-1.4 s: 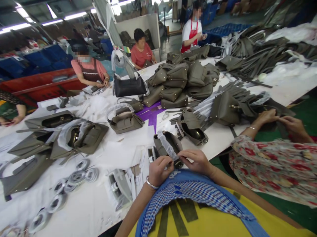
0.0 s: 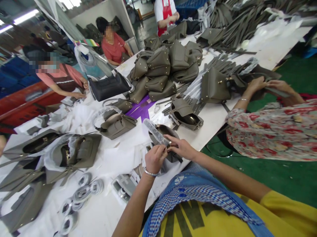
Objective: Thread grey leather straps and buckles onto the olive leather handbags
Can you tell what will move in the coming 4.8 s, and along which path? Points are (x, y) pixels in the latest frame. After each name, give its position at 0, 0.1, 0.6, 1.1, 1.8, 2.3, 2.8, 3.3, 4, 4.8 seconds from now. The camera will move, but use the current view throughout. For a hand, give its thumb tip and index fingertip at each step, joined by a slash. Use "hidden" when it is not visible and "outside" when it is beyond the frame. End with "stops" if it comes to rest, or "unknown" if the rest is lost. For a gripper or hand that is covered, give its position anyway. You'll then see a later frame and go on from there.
olive handbag with plastic-wrapped handle: (164, 140) (165, 141) (167, 138) (167, 139) (169, 138) (172, 136) (171, 137) (170, 137) (170, 137) (168, 142)
left hand: (166, 151)/(167, 149) (167, 150)/(167, 146) (165, 146)/(168, 141) (170, 154)/(172, 150) (178, 147)/(175, 146) (183, 142)/(179, 143) (182, 143)/(178, 147) (179, 142)/(177, 144) (178, 143)/(176, 142) (172, 155)/(170, 152)
right hand: (170, 149)/(165, 135) (170, 149)/(166, 134) (169, 149)/(167, 133) (174, 153)/(169, 142) (182, 155)/(181, 151) (185, 146)/(183, 145) (184, 144)/(182, 143) (183, 146)/(183, 143) (182, 146)/(182, 145) (183, 133)/(181, 134)

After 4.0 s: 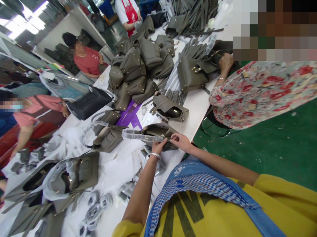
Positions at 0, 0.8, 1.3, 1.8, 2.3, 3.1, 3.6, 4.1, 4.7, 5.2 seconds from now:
olive handbag with plastic-wrapped handle: (158, 135) (158, 140) (160, 145) (139, 141) (116, 137) (129, 134) (135, 131) (154, 131) (163, 136) (162, 136)
left hand: (167, 139)/(166, 137) (164, 151)/(162, 149) (162, 161)/(161, 159) (125, 152)/(127, 151) (104, 143)/(103, 144) (116, 137)/(118, 137) (119, 133)/(121, 132) (151, 130)/(149, 128) (174, 139)/(172, 143) (174, 139)/(172, 140)
right hand: (171, 141)/(171, 139) (171, 127)/(169, 129) (154, 123)/(152, 123) (154, 120)/(153, 121) (163, 133)/(162, 133) (154, 120)/(155, 117) unknown

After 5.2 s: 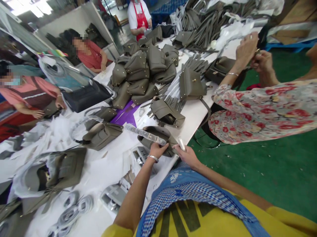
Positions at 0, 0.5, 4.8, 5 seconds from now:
olive handbag with plastic-wrapped handle: (158, 140) (157, 140) (119, 116) (119, 116)
olive handbag with open top and flap: (167, 113) (167, 113) (172, 108) (170, 108)
small silver-white hand tool: (181, 145) (180, 145) (174, 135) (174, 135)
left hand: (169, 144)/(166, 145) (168, 145)/(167, 146) (165, 114)/(159, 109) (158, 116)/(157, 113)

